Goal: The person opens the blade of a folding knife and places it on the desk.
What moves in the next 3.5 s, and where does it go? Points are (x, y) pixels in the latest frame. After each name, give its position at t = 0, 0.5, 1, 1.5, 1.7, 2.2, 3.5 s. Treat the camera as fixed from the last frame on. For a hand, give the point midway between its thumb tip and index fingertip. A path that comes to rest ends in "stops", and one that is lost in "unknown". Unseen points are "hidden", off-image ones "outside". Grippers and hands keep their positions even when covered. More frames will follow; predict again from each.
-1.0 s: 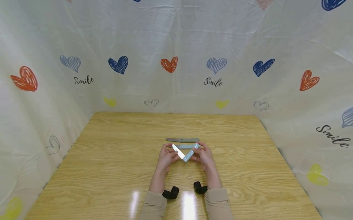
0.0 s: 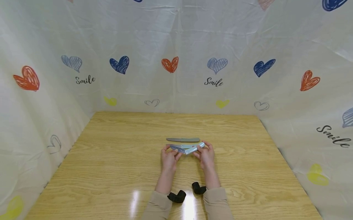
left hand: (172, 149) (172, 150) (170, 150) (170, 149) (169, 149) (165, 149) (167, 157)
right hand: (199, 145) (201, 145) (201, 146) (200, 145) (200, 145) (198, 148) (200, 155)

